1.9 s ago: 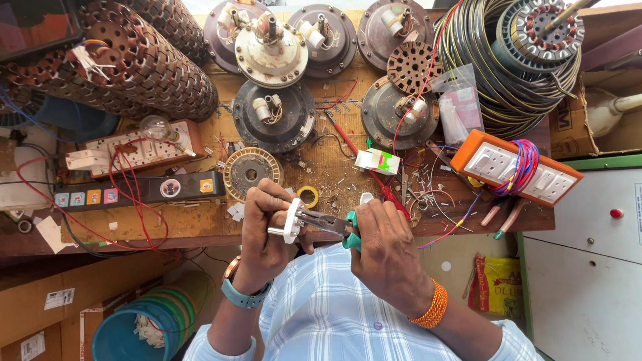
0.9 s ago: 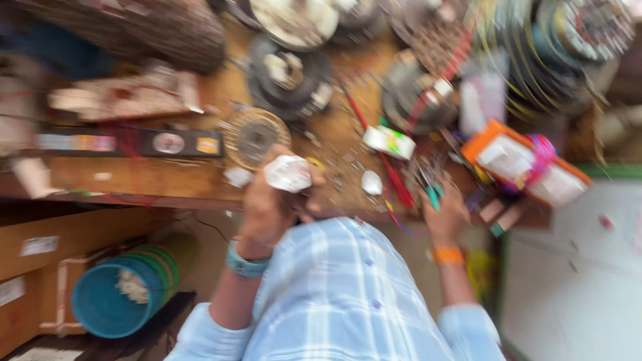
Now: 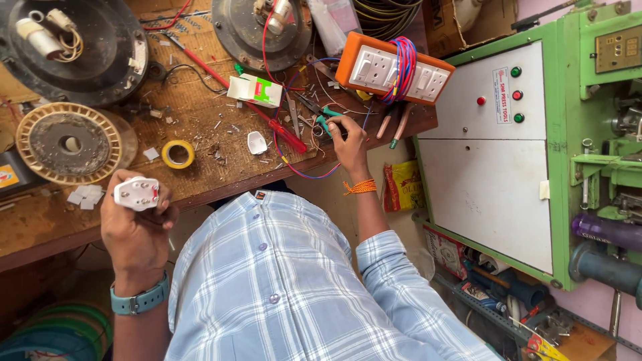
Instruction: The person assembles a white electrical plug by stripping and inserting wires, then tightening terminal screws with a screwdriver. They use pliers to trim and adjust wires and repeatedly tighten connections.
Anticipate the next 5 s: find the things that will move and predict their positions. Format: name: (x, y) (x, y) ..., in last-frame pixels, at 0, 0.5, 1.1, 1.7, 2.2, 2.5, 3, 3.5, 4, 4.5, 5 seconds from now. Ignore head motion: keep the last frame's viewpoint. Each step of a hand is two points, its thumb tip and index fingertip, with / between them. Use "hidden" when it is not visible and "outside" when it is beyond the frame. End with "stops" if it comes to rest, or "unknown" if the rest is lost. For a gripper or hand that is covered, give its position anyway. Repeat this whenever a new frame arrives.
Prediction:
white three-pin plug base: (136, 193) (76, 224) (105, 218) (43, 244) (83, 235) (84, 243) (140, 216) (162, 206) (168, 219) (165, 216) (145, 211)
green-handled screwdriver: (239, 69) (239, 69) (239, 69) (239, 69) (218, 76) (249, 140) (241, 207) (247, 208) (260, 214) (257, 212) (241, 202)
small white and green carton: (256, 90) (256, 90) (256, 90) (211, 108) (164, 121) stops
left hand: (130, 187)/(139, 190) (86, 222)/(92, 229) (93, 196)/(114, 212) (38, 232)/(56, 241) (73, 223)/(89, 234) (67, 230)/(88, 239) (113, 196)/(152, 205) (144, 188)/(173, 196) (161, 198)/(162, 208) (155, 197)/(171, 208) (124, 195)/(156, 200)
right hand: (333, 124)/(332, 121) (388, 150)/(382, 149) (306, 154)/(304, 152) (218, 106)/(228, 77) (201, 79)/(201, 49) (229, 141)/(211, 143) (212, 226)/(206, 204) (224, 225)/(225, 203) (240, 228)/(246, 220) (233, 236)/(241, 200) (218, 240)/(235, 196)

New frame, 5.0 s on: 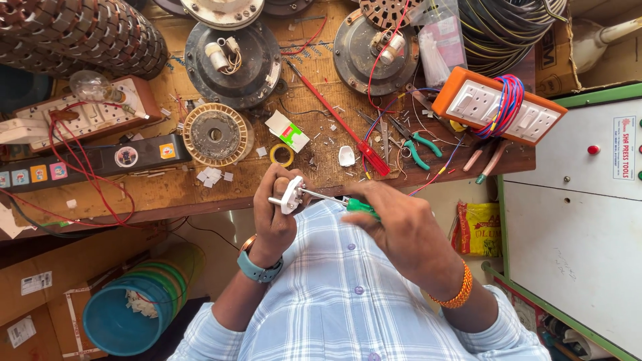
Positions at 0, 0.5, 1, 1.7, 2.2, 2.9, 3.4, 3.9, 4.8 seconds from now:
white three-pin plug base: (291, 195) (289, 195) (283, 182) (283, 184) (286, 183) (277, 182) (273, 178) (282, 160) (287, 160)
green-handled screwdriver: (348, 204) (345, 204) (337, 196) (339, 209) (340, 208) (332, 200) (329, 199) (323, 168) (318, 171)
left hand: (284, 181)/(297, 189) (284, 182)/(293, 186) (277, 172)/(289, 179) (273, 169)/(288, 179) (277, 169)/(289, 179) (263, 165)/(282, 173) (258, 162)/(277, 172) (271, 145)/(286, 160) (283, 151)/(292, 158)
right hand: (343, 222)/(357, 196) (342, 207)/(353, 195) (337, 203)/(334, 186) (332, 218)/(338, 200) (332, 216)/(337, 199) (326, 211)/(341, 194) (323, 209)/(335, 196) (304, 176)/(311, 161) (301, 174)/(298, 159)

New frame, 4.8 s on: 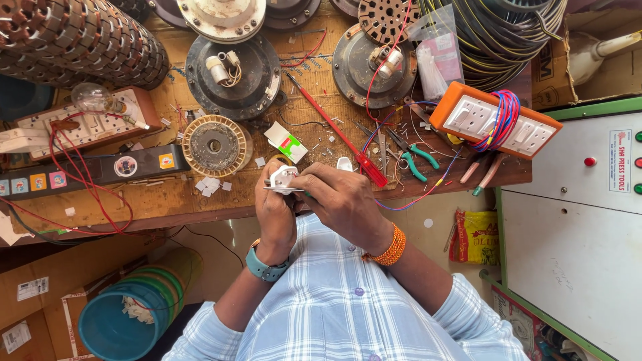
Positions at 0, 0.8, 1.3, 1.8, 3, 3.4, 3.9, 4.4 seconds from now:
green-handled screwdriver: (313, 194) (319, 175) (321, 174) (319, 176) (330, 187) (337, 193) (342, 197) (335, 198)
right hand: (297, 195)/(294, 182) (300, 176)/(305, 165) (298, 178)/(306, 167) (301, 179)/(298, 165) (320, 195)/(327, 180) (330, 199)/(332, 185) (337, 198)/(335, 187) (327, 201)/(331, 197)

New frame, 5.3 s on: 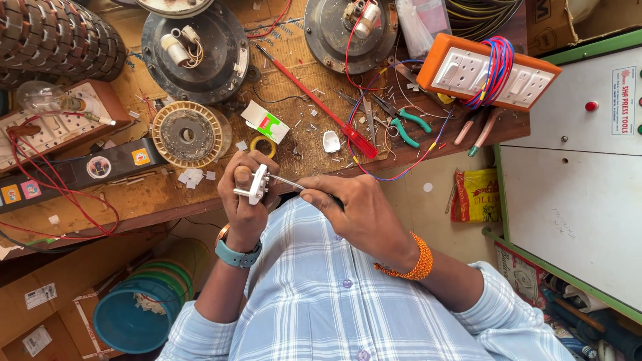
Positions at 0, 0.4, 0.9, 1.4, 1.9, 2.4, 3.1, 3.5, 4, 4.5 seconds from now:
white three-pin plug base: (258, 185) (252, 175) (255, 180) (252, 177) (250, 173) (251, 169) (243, 148) (240, 147) (289, 141) (295, 146)
green-handled screwdriver: (311, 191) (310, 170) (307, 183) (298, 184) (297, 176) (303, 170) (351, 126) (351, 150) (352, 152) (336, 169)
left hand: (242, 168)/(260, 179) (233, 160)/(257, 168) (239, 166)/(259, 174) (233, 168)/(263, 170) (243, 166)/(260, 163) (248, 162)/(260, 160) (239, 138)/(253, 135) (237, 140)/(248, 142) (284, 126)/(293, 144) (293, 138)/(301, 143)
right hand: (304, 194)/(302, 180) (313, 187)/(299, 160) (300, 203)/(332, 193) (291, 206)/(311, 179) (283, 191)/(309, 162) (294, 180)/(323, 174) (332, 127)/(332, 124) (336, 155)/(333, 153) (326, 153)/(324, 139) (312, 158)/(309, 147)

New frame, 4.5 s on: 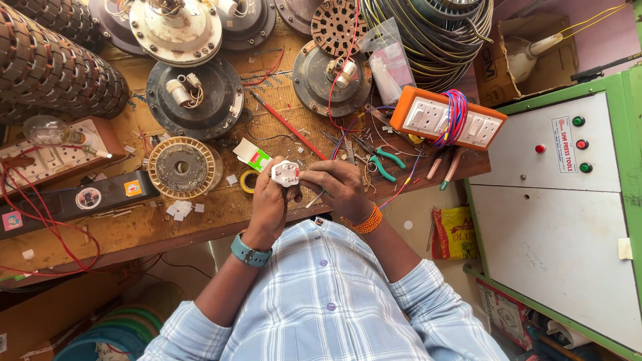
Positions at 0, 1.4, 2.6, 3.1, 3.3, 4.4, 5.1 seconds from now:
white three-pin plug base: (286, 173) (295, 154) (307, 141) (264, 156) (255, 173) (174, 207) (174, 207)
green-handled screwdriver: (323, 192) (309, 161) (304, 182) (356, 144) (277, 163) stops
red and blue wire lead: (389, 200) (389, 200) (389, 200) (389, 200) (389, 200) (389, 200) (299, 219)
left hand: (284, 166)/(291, 171) (275, 151)/(287, 159) (280, 139)/(285, 151) (247, 157)/(248, 163) (242, 175)/(244, 177) (208, 190)/(207, 186) (257, 204)/(260, 200)
right hand: (302, 183)/(300, 171) (298, 156)/(292, 157) (294, 173)/(296, 163) (353, 141)/(356, 131) (361, 137)/(361, 133) (362, 222)/(357, 220) (329, 206)/(336, 195)

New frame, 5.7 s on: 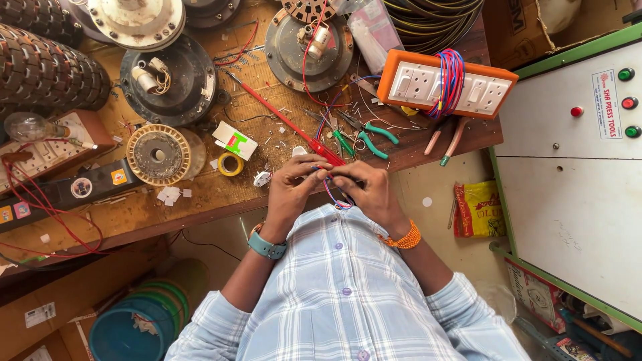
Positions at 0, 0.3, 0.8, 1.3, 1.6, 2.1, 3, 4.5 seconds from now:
white three-pin plug base: (262, 178) (262, 178) (262, 178) (262, 178) (262, 178) (262, 178) (262, 178) (281, 177)
red and blue wire lead: (341, 204) (341, 194) (369, 192) (367, 184) (345, 179) (328, 180) (317, 189) (298, 164)
small white cord grommet: hidden hidden hidden (298, 127) (307, 165) (315, 186) hidden hidden
left hand: (325, 170)/(329, 164) (325, 162)/(332, 151) (280, 120)/(290, 107) (308, 119)/(307, 105) (303, 160)/(311, 152) (315, 190)/(317, 177) (302, 189)/(304, 182) (278, 172)/(275, 153)
right hand: (337, 182)/(335, 171) (332, 164)/(327, 163) (417, 136)/(417, 129) (391, 152)/(387, 147) (351, 169)/(350, 167) (335, 184)/(335, 181) (329, 192)/(326, 186) (299, 167)/(298, 158)

